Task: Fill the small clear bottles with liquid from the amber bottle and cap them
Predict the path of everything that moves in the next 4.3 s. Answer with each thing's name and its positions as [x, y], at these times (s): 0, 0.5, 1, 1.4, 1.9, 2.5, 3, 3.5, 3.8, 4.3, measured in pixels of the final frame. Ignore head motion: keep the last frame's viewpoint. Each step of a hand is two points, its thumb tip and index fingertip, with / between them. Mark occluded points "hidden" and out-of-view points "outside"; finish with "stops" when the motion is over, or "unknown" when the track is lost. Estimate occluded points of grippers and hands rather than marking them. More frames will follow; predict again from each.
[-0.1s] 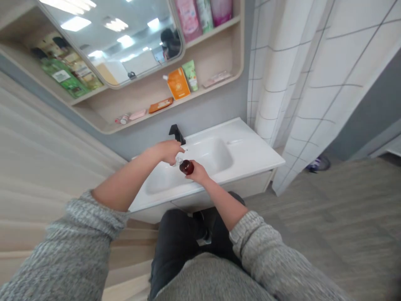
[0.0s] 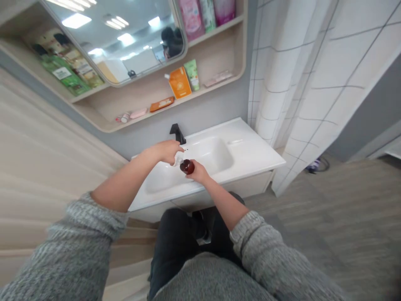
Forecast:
amber bottle: [188, 167] [189, 167] [192, 165] [214, 157] [255, 145] [250, 145] stops
small clear bottle: [179, 159] [172, 163] [165, 173] [168, 174] stops
white pump cap: [236, 141] [236, 141] [236, 141] hidden hidden hidden hidden [164, 159] [164, 160] [167, 170]
left hand: [173, 163]/[181, 156] [174, 171]/[174, 156] [170, 177]/[161, 173] [173, 178]/[164, 173] stops
right hand: [186, 177]/[187, 163] [186, 178]/[187, 164] [186, 175]/[191, 163] [205, 165]/[213, 153] [242, 149]/[255, 139] [221, 151]/[224, 141] [218, 146]/[219, 143] [159, 159]/[164, 158] [159, 162]/[163, 160] [164, 176]/[167, 168]

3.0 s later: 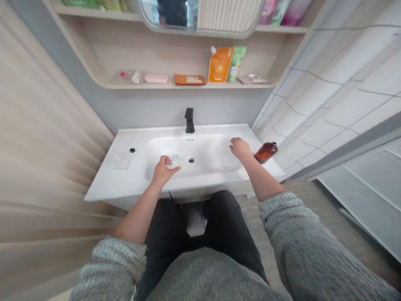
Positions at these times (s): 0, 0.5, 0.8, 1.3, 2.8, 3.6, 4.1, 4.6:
white pump cap: hidden [182, 145] [180, 146] [177, 157] [178, 159] [177, 161] [178, 160] [170, 155]
right hand: [230, 146]/[231, 143] [180, 144]/[180, 143] [177, 147]/[178, 145] [174, 164]/[175, 155] [176, 165]/[180, 159] [174, 166]/[174, 158] [172, 161]/[173, 159] [192, 169]/[194, 169]

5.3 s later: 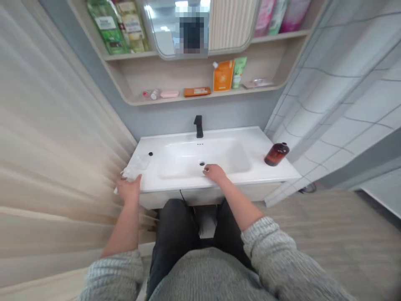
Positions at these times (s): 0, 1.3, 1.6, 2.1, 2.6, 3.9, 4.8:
amber bottle: [276, 154] [276, 154] [276, 154] [276, 154] hidden [202, 162] [204, 163]
small black cap: [150, 154] hidden hidden [187, 171] [186, 171] [185, 157] [202, 155]
left hand: [141, 174]/[124, 175] [162, 150]/[159, 153] [159, 152]/[158, 153] [187, 173]/[188, 172] [187, 172]/[186, 170] [187, 160]/[186, 156] [201, 158]/[203, 154]

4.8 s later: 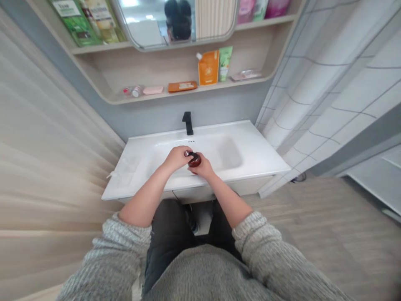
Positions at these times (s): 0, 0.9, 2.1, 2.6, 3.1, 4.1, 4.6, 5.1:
amber bottle: [195, 161] [194, 162] [193, 164] [152, 168] [134, 175] stops
small black cap: [190, 155] [193, 156] [192, 156] [140, 160] [124, 166] stops
small clear bottle: [122, 180] [122, 180] [122, 180] hidden hidden [107, 186] [178, 170] [204, 162]
white pump cap: [111, 175] [111, 175] [111, 175] [111, 175] [106, 178] [96, 185] [176, 166] [204, 157]
left hand: [190, 157]/[192, 153] [192, 159]/[195, 155] [196, 157]/[191, 155] [145, 156]/[141, 165] [132, 163]/[122, 169] [119, 186]/[101, 185] [181, 178]/[176, 164] [190, 177]/[190, 158]
right hand: [189, 169]/[193, 155] [189, 169]/[193, 155] [187, 170]/[190, 154] [188, 164]/[190, 163] [191, 164]/[191, 165] [192, 163]/[192, 165] [194, 168]/[190, 161] [202, 167]/[206, 155]

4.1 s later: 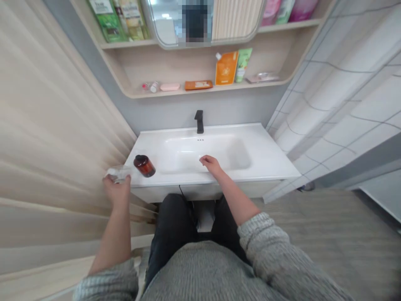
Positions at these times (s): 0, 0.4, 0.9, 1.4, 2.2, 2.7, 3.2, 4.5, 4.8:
amber bottle: [145, 166] [145, 166] [145, 166] [145, 166] [134, 168] [121, 165] stops
small black cap: [138, 159] [138, 159] [138, 159] [138, 159] [128, 161] [113, 160] stops
small clear bottle: [120, 175] [188, 166] [213, 161] [270, 156] [268, 153] stops
white pump cap: [111, 172] [186, 162] [214, 156] [276, 149] stops
small clear bottle: [140, 157] [140, 157] [140, 157] [140, 157] [140, 157] [140, 157] [143, 159] [280, 162] [276, 162]
left hand: [131, 175]/[114, 173] [190, 173]/[186, 160] [198, 173]/[199, 155] [198, 173]/[201, 158] [144, 167]/[126, 163] [123, 156]/[102, 148] [146, 150]/[144, 151] [187, 170]/[185, 168] [186, 169]/[185, 166]
right hand: [201, 160]/[201, 162] [203, 166]/[200, 158] [211, 165]/[215, 154] [265, 152]/[280, 149] [223, 167]/[222, 162] [224, 165]/[223, 163] [226, 164]/[224, 163] [274, 164]/[291, 156] [234, 170]/[233, 167]

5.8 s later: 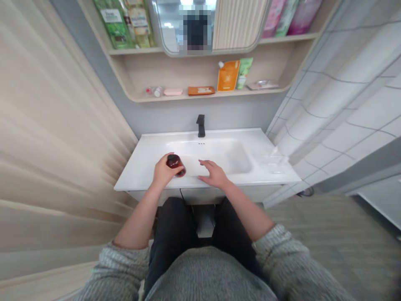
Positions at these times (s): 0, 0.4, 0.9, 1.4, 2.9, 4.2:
amber bottle: [176, 165] [206, 166] [206, 169] [205, 171] [204, 169] [201, 165]
small black cap: [171, 158] [201, 161] [199, 162] [200, 162] [192, 156] [151, 153]
left hand: [182, 167]/[174, 154] [203, 163]/[205, 157] [205, 164]/[202, 158] [205, 161]/[203, 158] [196, 157]/[196, 154] [154, 154]/[151, 149]

